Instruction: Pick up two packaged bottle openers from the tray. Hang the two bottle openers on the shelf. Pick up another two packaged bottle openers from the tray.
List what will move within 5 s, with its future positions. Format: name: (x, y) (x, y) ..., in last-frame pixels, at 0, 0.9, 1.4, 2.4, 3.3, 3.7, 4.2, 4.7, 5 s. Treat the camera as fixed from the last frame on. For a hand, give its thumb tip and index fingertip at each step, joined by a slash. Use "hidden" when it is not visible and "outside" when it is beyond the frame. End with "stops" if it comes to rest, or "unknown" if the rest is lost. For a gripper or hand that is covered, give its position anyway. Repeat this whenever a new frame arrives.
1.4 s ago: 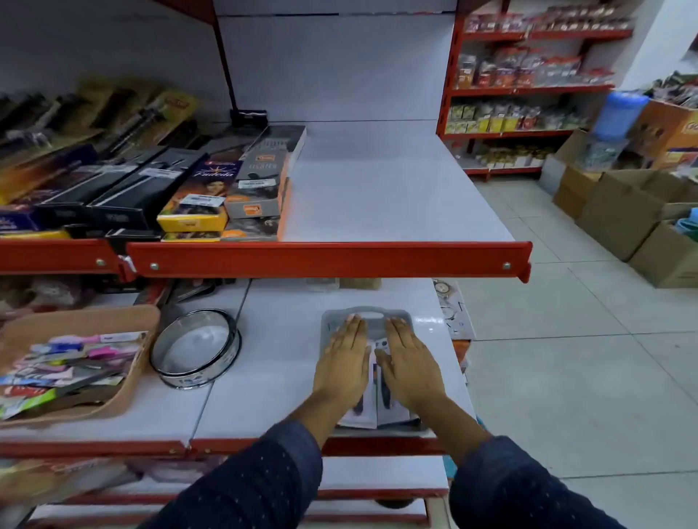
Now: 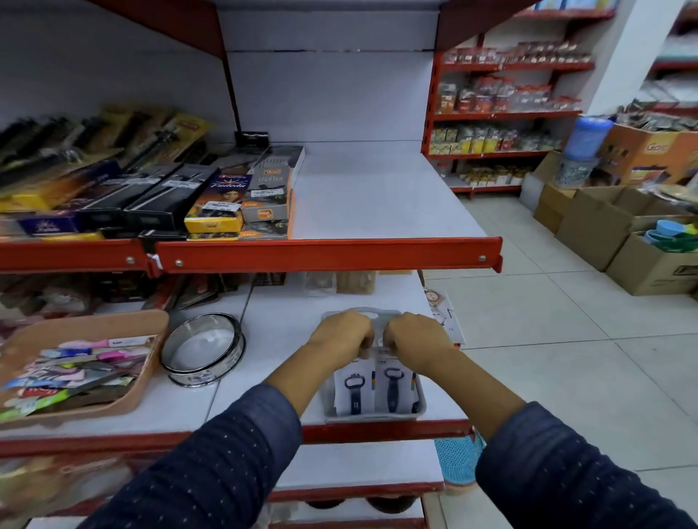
packaged bottle opener with flat dark handle: (354, 386) (322, 188) (316, 208) hidden (322, 221) stops
packaged bottle opener with tapered dark handle: (394, 384) (396, 188) (367, 211) (364, 219) stops
packaged bottle opener with tapered white handle: hidden (355, 354) (355, 354) (355, 354) (355, 354) (361, 352) (359, 364) (360, 383) (360, 390)
packaged bottle opener with flat white handle: hidden (393, 347) (393, 347) (393, 347) (393, 347) (397, 341) (398, 345) (407, 378) (424, 400)
left hand: (361, 342)/(367, 347) (330, 112)/(342, 111) (323, 154)/(326, 158) (349, 204)/(343, 186) (358, 353)/(358, 328) (363, 345)/(360, 333) (367, 338)/(364, 332) (358, 355)/(363, 346) (357, 338)/(366, 329)
right hand: (404, 340)/(394, 346) (397, 108)/(383, 115) (369, 156)/(358, 162) (360, 212)/(366, 182) (378, 346)/(382, 315) (376, 341)/(375, 321) (386, 330)/(382, 329) (394, 336)/(386, 329) (415, 329)/(401, 329)

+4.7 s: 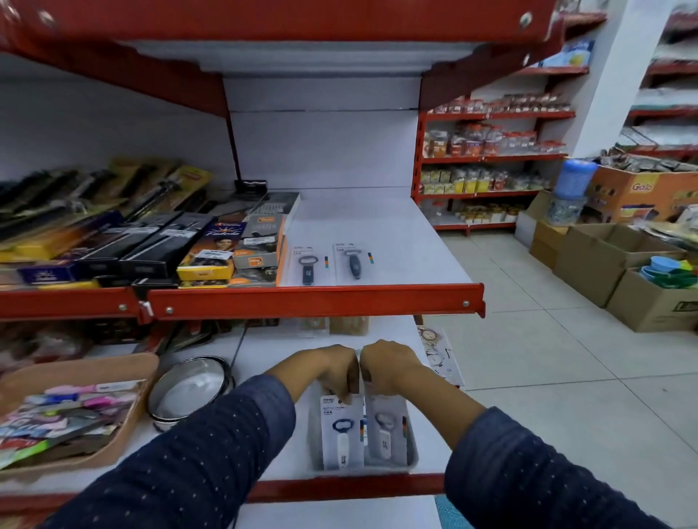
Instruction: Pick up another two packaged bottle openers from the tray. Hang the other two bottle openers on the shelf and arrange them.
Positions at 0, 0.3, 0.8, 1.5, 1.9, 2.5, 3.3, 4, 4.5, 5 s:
packaged bottle opener with flat dark handle: (309, 266) (309, 266) (309, 266) (309, 266) (309, 266) (309, 266) (308, 260) (311, 259) (308, 251) (308, 251)
packaged bottle opener with tapered white handle: (342, 434) (337, 445) (347, 293) (390, 220) (390, 253) (390, 267) stops
packaged bottle opener with flat white handle: (386, 431) (396, 457) (426, 304) (443, 215) (433, 238) (428, 243) stops
left hand: (345, 402)/(351, 392) (341, 386)/(351, 375) (353, 217)/(363, 222) (392, 172)/(394, 180) (394, 223)/(396, 227) (370, 239)/(365, 240) (305, 266)/(311, 266) (303, 268)/(311, 269) (370, 252)/(364, 232) (413, 268)/(403, 276)
right hand: (381, 382)/(374, 374) (399, 376)/(387, 376) (417, 228)/(408, 229) (427, 183)/(421, 189) (411, 224)/(410, 226) (379, 255)/(368, 237) (332, 269)/(337, 260) (337, 272)/(341, 260) (373, 240)/(380, 228) (417, 260)/(429, 273)

